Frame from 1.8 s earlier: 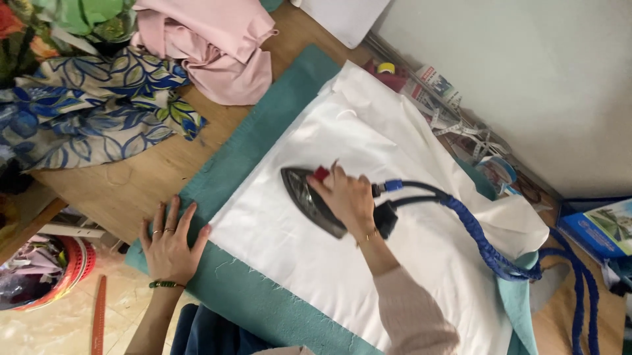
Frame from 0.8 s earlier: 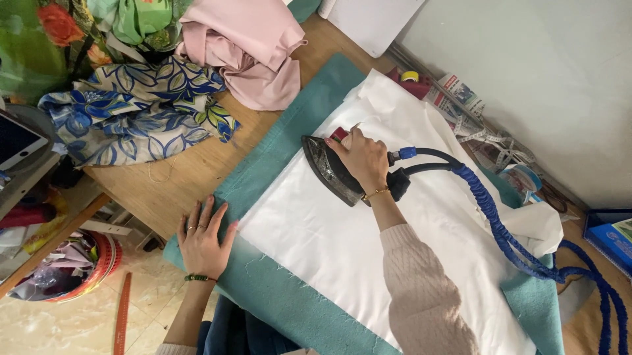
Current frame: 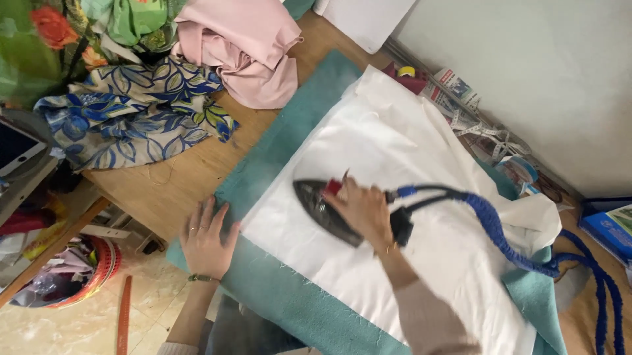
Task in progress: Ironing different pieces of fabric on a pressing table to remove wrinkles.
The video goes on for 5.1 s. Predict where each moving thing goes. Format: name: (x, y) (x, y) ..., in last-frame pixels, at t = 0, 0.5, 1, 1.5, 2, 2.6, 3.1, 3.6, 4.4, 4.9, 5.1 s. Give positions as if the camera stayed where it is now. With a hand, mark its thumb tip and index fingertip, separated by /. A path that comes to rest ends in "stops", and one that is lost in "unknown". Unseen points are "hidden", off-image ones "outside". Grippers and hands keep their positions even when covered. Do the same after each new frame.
steam iron with red handle and blue hose: (341, 210) (325, 242) (324, 231) (332, 276) (294, 246) (299, 248) (320, 244) (304, 208) (332, 205) (334, 175) (347, 190)
left hand: (237, 221)/(227, 205) (235, 221)/(225, 206) (226, 219)/(226, 209) (223, 220)/(227, 211) (222, 219)/(225, 212) (221, 220)/(219, 207) (213, 224)/(206, 207) (212, 224)/(205, 206) (274, 251)/(270, 231) (270, 247)/(268, 232) (270, 245)/(267, 232)
right hand: (324, 197)/(346, 191) (309, 231)/(335, 224) (307, 219)/(333, 213) (311, 276)/(338, 262) (275, 246)/(298, 232) (275, 254)/(303, 237) (295, 252)/(320, 230) (281, 209)/(306, 195) (311, 210)/(334, 172) (314, 169)/(336, 152) (328, 181)/(351, 168)

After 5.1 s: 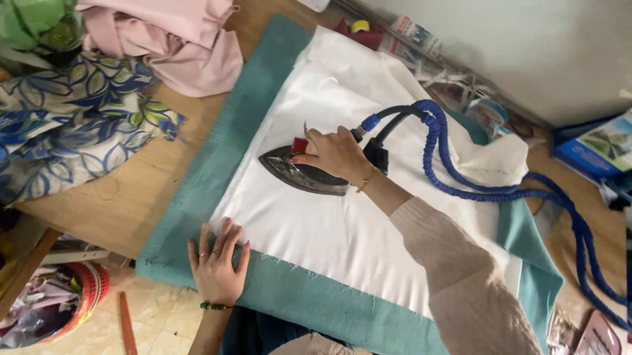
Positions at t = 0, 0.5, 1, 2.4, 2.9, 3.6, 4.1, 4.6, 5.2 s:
steam iron with red handle and blue hose: (316, 168) (367, 227) (361, 266) (353, 251) (333, 154) (321, 153) (289, 225) (289, 228) (286, 238)
left hand: (245, 241)/(239, 228) (248, 240)/(236, 234) (265, 238)/(245, 208) (240, 236)/(233, 217) (237, 241)/(230, 217) (229, 240)/(236, 226) (214, 248)/(216, 237) (209, 246)/(207, 238) (192, 263)/(188, 255)
right hand: (294, 162)/(316, 143) (351, 224)/(372, 209) (339, 274)/(363, 249) (328, 257)/(353, 229) (309, 130)/(337, 124) (299, 129)/(322, 127) (263, 221)/(291, 206) (263, 224)/(291, 207) (262, 240)/(287, 222)

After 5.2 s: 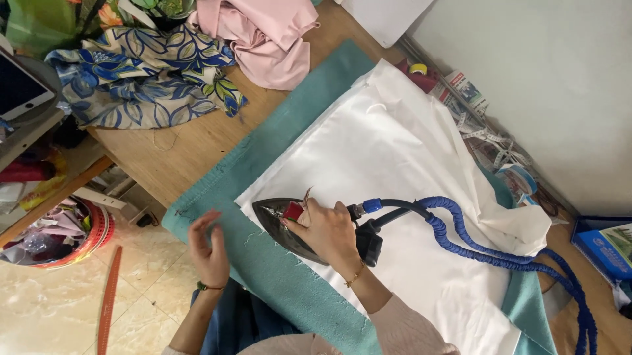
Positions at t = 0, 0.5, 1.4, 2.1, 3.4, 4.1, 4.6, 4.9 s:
steam iron with red handle and blue hose: (306, 229) (302, 228) (303, 226) (304, 230) (311, 211) (392, 308) (426, 253) (440, 230)
left hand: (214, 226)/(214, 217) (212, 235)/(174, 224) (146, 231)/(164, 238) (149, 244)/(154, 252) (256, 195)/(237, 166) (274, 211)/(270, 189) (318, 253)/(324, 227) (314, 250)/(320, 232)
right hand: (284, 223)/(311, 215) (281, 225)/(310, 215) (280, 225)/(308, 215) (278, 223)/(306, 211) (292, 203)/(313, 190) (391, 296)/(412, 289) (428, 237)/(455, 232) (447, 211)/(467, 213)

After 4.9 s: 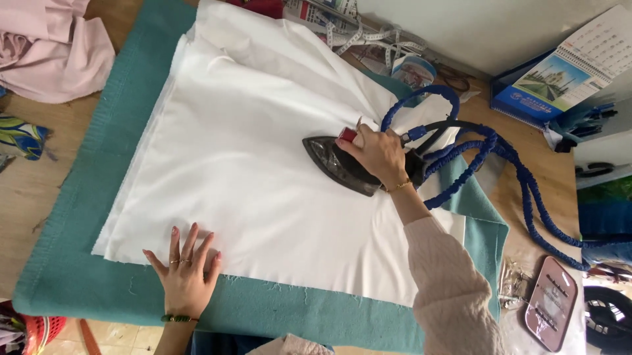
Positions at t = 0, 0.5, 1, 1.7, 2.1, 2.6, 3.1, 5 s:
steam iron with red handle and blue hose: (355, 164) (372, 274) (383, 252) (383, 252) (383, 252) (383, 252) (383, 252) (390, 262)
white fabric: (276, 168) (276, 168) (276, 168) (276, 168) (276, 168) (276, 168) (305, 133) (287, 164)
teal pressing cloth: (232, 306) (232, 306) (232, 306) (479, 249) (224, 297) stops
flat grey iron plate: (490, 173) (490, 173) (490, 173) (490, 173) (501, 160) (540, 179) (548, 196) (548, 196)
left hand: (220, 254)/(214, 235) (298, 297)/(301, 264) (298, 288)/(292, 278) (372, 197)/(385, 169) (377, 195)/(390, 169) (379, 199)/(393, 169) (387, 158)/(393, 138) (301, 288)/(307, 247)
right hand: (340, 146)/(364, 138) (357, 274)/(379, 252) (431, 243)/(422, 232) (484, 177)/(480, 182) (492, 175)/(499, 159) (500, 186)/(512, 171) (460, 187)/(451, 162) (387, 259)/(398, 230)

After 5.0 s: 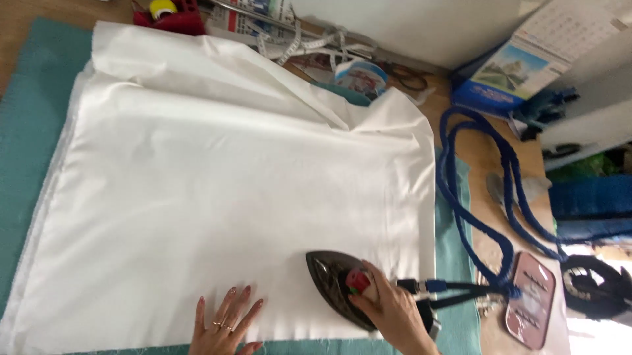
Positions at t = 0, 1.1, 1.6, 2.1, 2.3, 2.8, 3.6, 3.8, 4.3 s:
steam iron with red handle and blue hose: (360, 292) (400, 268) (409, 257) (417, 258) (421, 261) (417, 251) (407, 291) (405, 286) (396, 296)
white fabric: (232, 197) (232, 197) (232, 197) (232, 197) (232, 197) (232, 197) (253, 199) (266, 199) (266, 199)
left hand: (262, 342)/(261, 300) (293, 352)/(295, 330) outside outside outside/(427, 338) outside (69, 330)/(34, 330) (45, 327)/(26, 335) (82, 274)/(88, 278)
right hand: (353, 298)/(363, 261) (383, 255)/(411, 248) (385, 231)/(414, 226) (385, 232)/(413, 225) (384, 233)/(414, 227) (383, 223)/(413, 217) (393, 248)/(418, 249) (401, 242)/(417, 232) (396, 248)/(414, 222)

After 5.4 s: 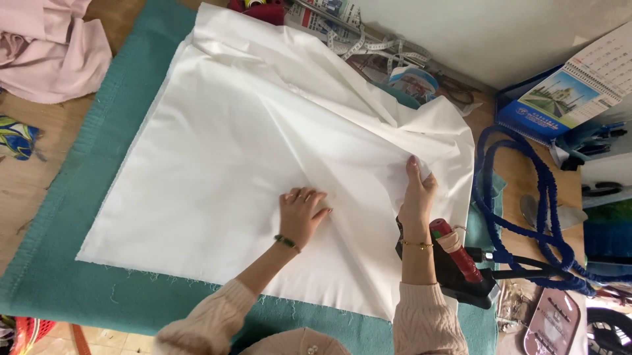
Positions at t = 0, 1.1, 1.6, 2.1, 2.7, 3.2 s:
left hand: (328, 210)/(323, 197) (212, 241)/(176, 212) (332, 190)/(338, 177) (341, 182)/(337, 175) (247, 125)/(241, 125) (158, 102)/(151, 99)
right hand: (411, 159)/(408, 163) (223, 315)/(215, 299) (369, 178)/(370, 177) (476, 163)/(456, 168) (454, 160)/(442, 164) (423, 174)/(408, 170)

